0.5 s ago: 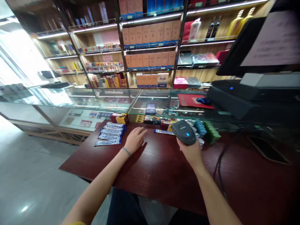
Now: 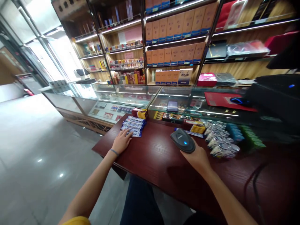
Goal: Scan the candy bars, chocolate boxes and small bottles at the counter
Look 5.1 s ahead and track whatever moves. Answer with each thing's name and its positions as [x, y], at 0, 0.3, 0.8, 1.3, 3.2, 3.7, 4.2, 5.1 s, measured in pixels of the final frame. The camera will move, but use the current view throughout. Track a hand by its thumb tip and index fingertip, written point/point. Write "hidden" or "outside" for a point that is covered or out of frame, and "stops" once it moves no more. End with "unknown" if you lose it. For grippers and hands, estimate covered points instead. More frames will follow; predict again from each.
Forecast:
dark gray barcode scanner: [183, 141] [174, 145] [179, 144] [183, 142] hidden [237, 133] [219, 134] [173, 145]
blue and white candy bar: [133, 134] [131, 137] [147, 128] [165, 124] [200, 134] [199, 133] [188, 132] [188, 132]
left hand: [131, 138]/[133, 133] [131, 138]/[133, 135] [143, 131]/[145, 129] [164, 123]/[164, 124] [186, 136]/[193, 135] [185, 136]/[191, 135] [175, 135]/[180, 131] [134, 129]/[137, 125]
right hand: [181, 148]/[182, 140] [175, 152]/[176, 147] [181, 150]/[181, 144] [184, 148]/[185, 140] unknown

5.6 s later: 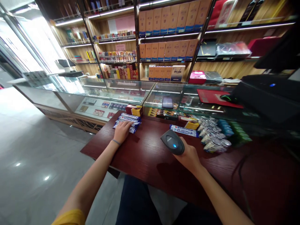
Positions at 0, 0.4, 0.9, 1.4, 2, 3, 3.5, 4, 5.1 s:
dark gray barcode scanner: [173, 142] [182, 137] [182, 140] [189, 136] [231, 130] [234, 131] [211, 128] [176, 131] [182, 137]
blue and white candy bar: [128, 126] [158, 122] [160, 125] [160, 124] [188, 133] stops
blue and white candy bar: hidden hidden hidden hidden hidden hidden hidden [130, 121] [146, 116]
left hand: [130, 127]/[135, 123] [159, 123]/[159, 119] [162, 128]/[160, 122] [161, 126]/[159, 120] [180, 135]/[185, 133] [183, 134]/[188, 134] [162, 127]/[166, 124] [131, 121]/[135, 117] [146, 114]/[146, 110]
right hand: [174, 149]/[174, 141] [182, 145]/[184, 134] [184, 147]/[184, 139] [189, 143]/[192, 135] [219, 135]/[228, 129] [222, 134]/[229, 129] [204, 133]/[207, 128] [178, 136]/[176, 132] [184, 141]/[180, 130]

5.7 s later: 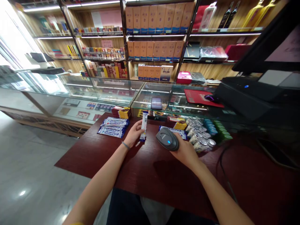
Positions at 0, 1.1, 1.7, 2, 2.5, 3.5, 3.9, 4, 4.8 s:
dark gray barcode scanner: [168, 139] [213, 124] [214, 124] [207, 126] [172, 137] [164, 143] [160, 144] [160, 146] [186, 130]
blue and white candy bar: [144, 127] [174, 137] stops
blue and white candy bar: hidden hidden hidden hidden [117, 124] [124, 121] [132, 129] [132, 129] [147, 126]
left hand: [146, 130]/[145, 121] [170, 138]/[176, 135] [172, 138]/[179, 136] [168, 135]/[174, 131] [121, 125]/[125, 120] [121, 122]/[124, 121] [132, 127]/[133, 127] [132, 127]/[134, 127] [145, 131]/[145, 126]
right hand: [171, 146]/[170, 135] [204, 131]/[209, 123] [205, 131]/[211, 124] [199, 132]/[204, 124] [171, 143]/[172, 133] [166, 150]/[164, 136] [163, 151]/[162, 139] [163, 152]/[160, 142] [182, 137]/[187, 129]

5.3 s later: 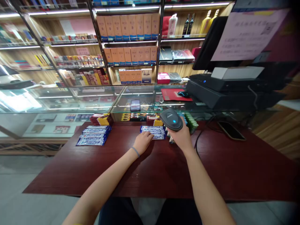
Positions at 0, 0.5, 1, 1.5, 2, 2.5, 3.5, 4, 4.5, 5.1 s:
dark gray barcode scanner: [172, 119] [171, 119] [168, 120] [151, 127] [135, 141] [136, 141] [139, 141] [141, 138] [166, 122] [174, 119]
blue and white candy bar: hidden hidden hidden hidden [98, 130] [102, 130] [115, 134] [115, 133] [140, 133] [157, 138]
left hand: [151, 138]/[154, 136] [153, 137]/[156, 134] [149, 135]/[151, 131] [117, 130]/[119, 126] [98, 130]/[99, 126] [99, 131]/[102, 128] [116, 132]/[118, 133] [116, 133]/[119, 131] [135, 136]/[139, 131] [152, 140]/[157, 137]
right hand: [167, 126]/[172, 120] [167, 127]/[172, 120] [163, 127]/[168, 121] [149, 134]/[151, 126] [136, 147]/[135, 139] [137, 147]/[136, 141] [142, 148]/[140, 137] [144, 145]/[144, 136] [161, 128]/[165, 120] [168, 125]/[173, 120]

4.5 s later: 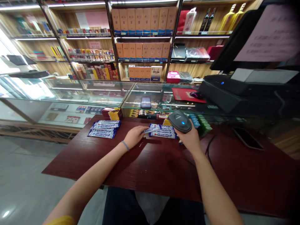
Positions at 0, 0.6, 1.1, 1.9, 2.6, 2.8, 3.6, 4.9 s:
dark gray barcode scanner: [180, 122] [189, 119] [189, 120] [162, 128] [150, 139] [153, 137] [150, 139] [193, 119]
blue and white candy bar: [152, 130] [166, 137] stops
blue and white candy bar: hidden hidden hidden hidden [107, 126] [115, 121] [127, 130] [168, 140]
left hand: [145, 133]/[149, 129] [162, 139]/[167, 136] [162, 139]/[167, 136] [120, 126]/[124, 123] [108, 126]/[109, 124] [112, 123]/[114, 122] [127, 129]/[129, 127] [162, 141]/[170, 138]
right hand: [174, 128]/[179, 120] [182, 125]/[188, 120] [182, 125]/[187, 120] [160, 135]/[162, 128] [151, 144]/[151, 136] [153, 142]/[153, 134] [152, 145]/[153, 136] [185, 125]/[191, 119]

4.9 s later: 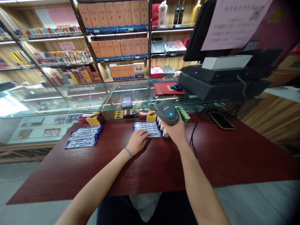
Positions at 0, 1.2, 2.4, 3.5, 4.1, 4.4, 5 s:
dark gray barcode scanner: [167, 112] [162, 115] [127, 143] [126, 145] [131, 138] [146, 124] [173, 110]
blue and white candy bar: hidden hidden [84, 142] [102, 138] [101, 136] [116, 126] [148, 124]
left hand: [146, 138]/[152, 134] [136, 130]/[140, 125] [85, 141]/[90, 136] [100, 137]/[103, 135] [99, 136]/[101, 134] [113, 132]/[114, 129] [145, 126]/[148, 125]
right hand: [161, 120]/[166, 112] [155, 122]/[160, 113] [130, 148]/[128, 141] [132, 150]/[126, 139] [134, 145]/[132, 136] [145, 131]/[147, 122] [166, 117]/[171, 112]

